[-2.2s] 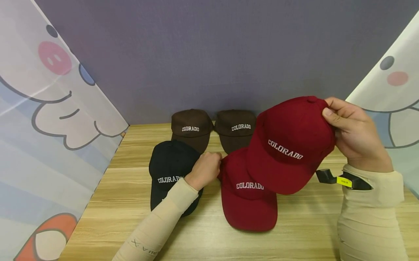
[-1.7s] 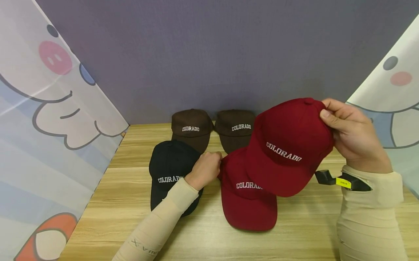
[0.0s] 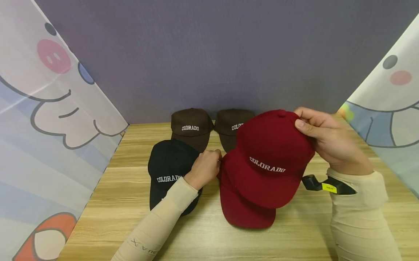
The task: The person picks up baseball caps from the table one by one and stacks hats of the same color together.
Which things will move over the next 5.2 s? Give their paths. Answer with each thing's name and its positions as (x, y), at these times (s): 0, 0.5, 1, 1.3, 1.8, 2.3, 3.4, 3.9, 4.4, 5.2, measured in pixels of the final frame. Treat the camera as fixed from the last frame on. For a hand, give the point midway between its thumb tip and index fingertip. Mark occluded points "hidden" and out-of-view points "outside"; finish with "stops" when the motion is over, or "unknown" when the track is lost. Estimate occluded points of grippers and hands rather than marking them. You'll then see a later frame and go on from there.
red Colorado baseball cap: (272, 158) (264, 167) (257, 173) (256, 173) (251, 173) (250, 173) (252, 177) (252, 186) (250, 187) (248, 187)
red Colorado baseball cap: (241, 204) (238, 211) (239, 218) (241, 220) (246, 221) (247, 222) (247, 224) hidden hidden hidden
right hand: (296, 126) (280, 136) (267, 143) (265, 143) (262, 143) (264, 143) (255, 147) (253, 156) stops

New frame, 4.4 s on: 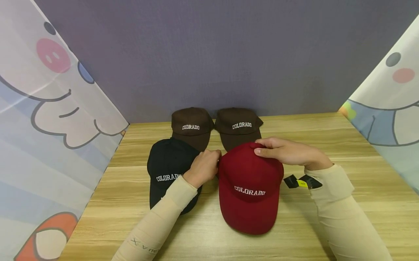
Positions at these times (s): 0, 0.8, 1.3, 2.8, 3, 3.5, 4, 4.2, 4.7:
red Colorado baseball cap: (251, 186) (249, 186) (248, 188) (248, 187) (248, 187) (248, 187) (248, 187) (247, 187) (238, 187)
left hand: (218, 165) (218, 165) (219, 163) (237, 163) (237, 164) (237, 167) (236, 168) (235, 166) (234, 159)
right hand: (253, 156) (252, 155) (252, 156) (254, 155) (254, 154) (255, 157) (255, 161) (253, 161) (244, 161)

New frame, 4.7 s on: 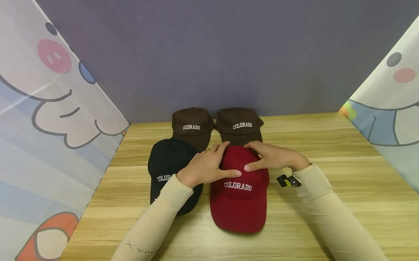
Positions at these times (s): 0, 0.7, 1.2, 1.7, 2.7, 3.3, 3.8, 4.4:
red Colorado baseball cap: (239, 187) (238, 188) (238, 188) (238, 188) (238, 189) (238, 189) (238, 186) (240, 174)
brown Colorado baseball cap: (239, 127) (239, 126) (241, 126) (244, 127) (248, 128) (264, 134) (279, 142) (286, 151)
left hand: (235, 159) (241, 162) (243, 164) (243, 164) (243, 165) (243, 165) (241, 162) (241, 160)
right hand: (245, 161) (251, 147) (255, 150) (253, 146) (256, 148) (273, 154) (288, 166) (294, 177)

